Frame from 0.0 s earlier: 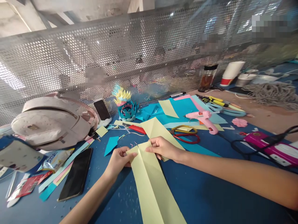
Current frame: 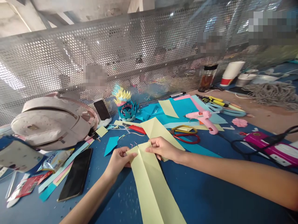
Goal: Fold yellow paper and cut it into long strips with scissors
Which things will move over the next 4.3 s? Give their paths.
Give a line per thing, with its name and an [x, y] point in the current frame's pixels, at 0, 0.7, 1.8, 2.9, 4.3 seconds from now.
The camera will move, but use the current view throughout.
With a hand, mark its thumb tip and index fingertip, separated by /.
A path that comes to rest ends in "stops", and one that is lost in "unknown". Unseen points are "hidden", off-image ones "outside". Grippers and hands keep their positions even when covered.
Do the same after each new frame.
yellow paper (pair of long strips): [153, 189] [149, 185] [147, 169] [143, 157] [140, 149]
left hand: [138, 152]/[132, 157] [138, 151]/[138, 148] [141, 156]/[140, 154] [140, 152]/[140, 153] [144, 156]/[141, 155]

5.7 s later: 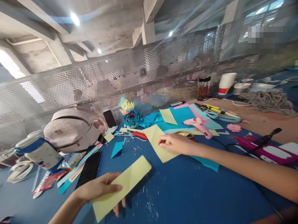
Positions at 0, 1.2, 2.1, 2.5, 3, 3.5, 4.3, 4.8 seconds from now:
yellow paper (pair of long strips): [123, 187] [111, 180] stops
wide creased yellow paper sheet: [159, 142] [155, 157] [152, 178] [151, 177] [149, 170] [148, 170] [147, 171] [149, 172]
left hand: [124, 188]/[127, 190] [139, 147]/[141, 142] [132, 174]/[135, 155] [140, 184]/[150, 172] [139, 192]/[149, 179] [136, 191]/[148, 181] [136, 190]/[147, 185] [142, 193]/[152, 188]
right hand: [161, 144]/[161, 148] [148, 137]/[146, 136] [164, 162]/[163, 166] [165, 176]/[154, 171] [169, 188]/[154, 173] [169, 186]/[155, 174] [169, 185]/[154, 175] [168, 179]/[155, 177]

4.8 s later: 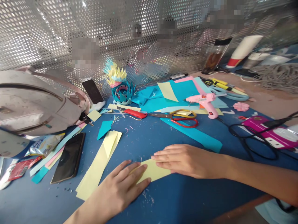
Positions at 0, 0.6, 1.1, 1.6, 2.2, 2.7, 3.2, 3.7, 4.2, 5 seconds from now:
left hand: [137, 186]/[150, 178] [139, 186]/[156, 179] [136, 186]/[152, 178] [135, 187]/[150, 177] [140, 189]/[154, 179] [152, 189]/[156, 176] [150, 192]/[155, 172] [149, 192]/[153, 171] [146, 192]/[153, 174] [148, 192]/[156, 173]
right hand: [171, 169]/[154, 166] [176, 160]/[156, 166] [176, 178]/[155, 161] [174, 174]/[155, 167] [176, 178]/[156, 167] [172, 178]/[156, 170] [147, 175]/[137, 168] [130, 165]/[119, 172] [141, 166]/[126, 170] [206, 157]/[172, 150]

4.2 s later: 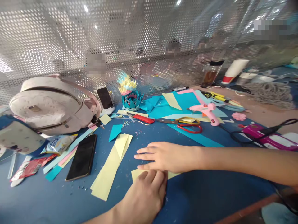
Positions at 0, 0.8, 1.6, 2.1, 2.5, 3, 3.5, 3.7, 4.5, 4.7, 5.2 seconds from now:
wide creased yellow paper sheet: [163, 172] [165, 168] [169, 172] [166, 167] [170, 172] [167, 171] [164, 149] [168, 165] [165, 160] [163, 157] [163, 156]
left hand: [161, 189]/[167, 172] [164, 189]/[170, 171] [164, 190]/[171, 176] [165, 188]/[172, 172] [165, 191]/[169, 166] [151, 171]/[162, 167] [148, 151]/[156, 143] [154, 172]/[159, 166] [179, 203]/[173, 166] [176, 216]/[171, 164] [173, 211]/[170, 162]
right hand: [155, 166]/[141, 168] [214, 157]/[182, 152] [149, 166]/[135, 172] [212, 156]/[178, 154] [194, 168]/[178, 153] [182, 159]/[179, 160] [179, 140]/[173, 143] [183, 153]/[185, 159] [174, 153]/[180, 155] [172, 150]/[180, 153] [172, 148]/[178, 152]

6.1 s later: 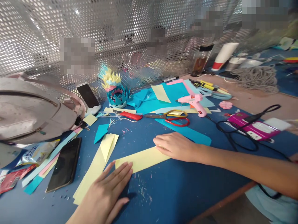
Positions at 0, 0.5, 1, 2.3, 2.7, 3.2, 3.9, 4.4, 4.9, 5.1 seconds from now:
wide creased yellow paper sheet: [144, 159] [144, 160] [150, 156] [147, 161] [147, 171] [156, 198] [151, 182] [151, 179] stops
left hand: [129, 197]/[136, 171] [118, 190]/[128, 176] [155, 175]/[160, 160] [117, 194]/[122, 179] [141, 166]/[139, 153] [155, 169]/[150, 152] [144, 146]/[140, 145] [142, 145]/[138, 146] stops
right hand: [157, 146]/[161, 148] [158, 146]/[161, 149] [160, 147]/[164, 149] [164, 147]/[169, 149] [161, 154]/[163, 154] [155, 154]/[154, 146] [139, 147]/[145, 150] [139, 146]/[144, 150] [139, 148]/[142, 148] [139, 149]/[143, 150]

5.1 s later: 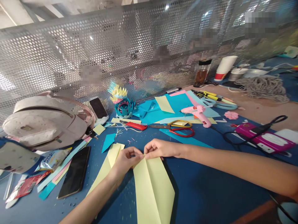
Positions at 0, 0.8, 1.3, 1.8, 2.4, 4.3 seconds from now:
wide creased yellow paper sheet: [154, 189] [155, 189] [149, 188] [150, 189] [148, 188] [149, 183]
left hand: [148, 155]/[142, 158] [147, 155]/[142, 158] [146, 156]/[141, 155] [143, 153]/[143, 155] [144, 155]/[138, 159] [138, 147]/[137, 149]
right hand: [143, 159]/[147, 159] [144, 160]/[148, 160] [141, 153]/[145, 153] [143, 156]/[145, 155] [141, 155]/[146, 154] [141, 152]/[141, 151]

